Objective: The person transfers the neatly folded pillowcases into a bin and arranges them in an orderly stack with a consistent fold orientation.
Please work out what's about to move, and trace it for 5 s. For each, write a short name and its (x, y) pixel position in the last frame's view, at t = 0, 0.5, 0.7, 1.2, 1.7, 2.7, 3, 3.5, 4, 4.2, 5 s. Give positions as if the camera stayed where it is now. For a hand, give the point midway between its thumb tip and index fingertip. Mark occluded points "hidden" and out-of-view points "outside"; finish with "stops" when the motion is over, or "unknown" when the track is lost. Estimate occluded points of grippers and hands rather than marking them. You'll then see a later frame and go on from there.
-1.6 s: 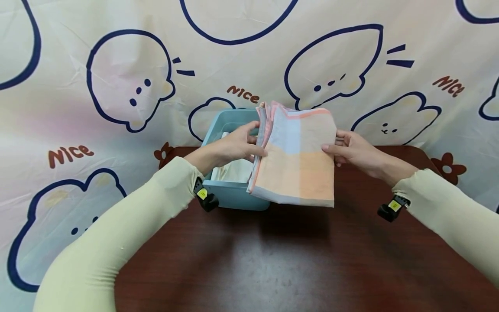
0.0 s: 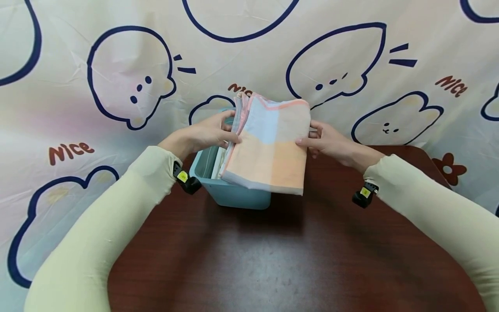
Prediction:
folded pastel plaid pillowcase: (267, 145) (258, 140) (253, 138) (243, 135) (240, 131) (241, 140) (242, 140) (241, 144) stops
left hand: (236, 125) (227, 121) (223, 120) (215, 114) (211, 112) (214, 124) (216, 125) (217, 128) (218, 132) stops
right hand: (291, 133) (281, 130) (276, 129) (266, 125) (261, 123) (261, 130) (262, 130) (262, 134) (262, 139) stops

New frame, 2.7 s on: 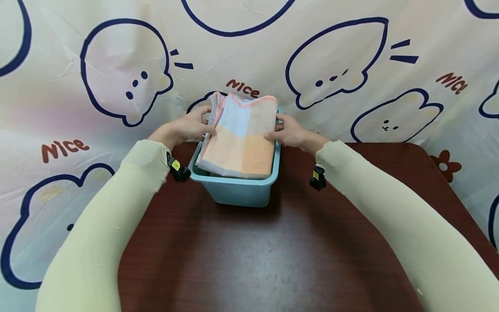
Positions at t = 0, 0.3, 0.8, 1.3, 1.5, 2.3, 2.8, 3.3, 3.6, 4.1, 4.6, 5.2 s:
folded pastel plaid pillowcase: (240, 138) (241, 137) (240, 142) (241, 143) (241, 144) (240, 145) (241, 146) (240, 147) (240, 148) (245, 157) stops
left hand: (213, 122) (215, 122) (215, 125) (217, 129) (217, 130) (216, 133) (216, 134) (215, 134) (215, 134) (217, 136) stops
right hand: (260, 127) (261, 127) (261, 132) (261, 136) (261, 137) (261, 139) (262, 141) (261, 141) (260, 141) (259, 141) (258, 144) (257, 140)

